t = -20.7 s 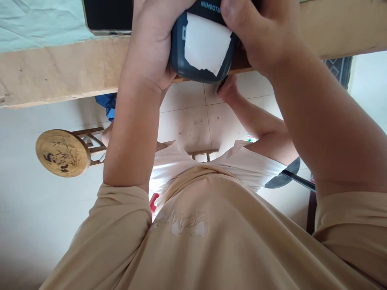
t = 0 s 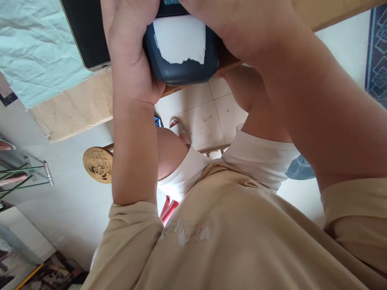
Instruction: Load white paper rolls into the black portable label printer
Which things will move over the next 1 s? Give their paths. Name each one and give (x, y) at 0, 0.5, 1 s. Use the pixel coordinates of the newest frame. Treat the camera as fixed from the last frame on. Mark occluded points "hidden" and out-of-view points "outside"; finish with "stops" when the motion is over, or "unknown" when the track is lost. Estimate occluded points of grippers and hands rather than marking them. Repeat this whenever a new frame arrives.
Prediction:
black portable label printer: (181, 32) (178, 17) outside
white paper roll with narrow core: (180, 39) (182, 48) (183, 58)

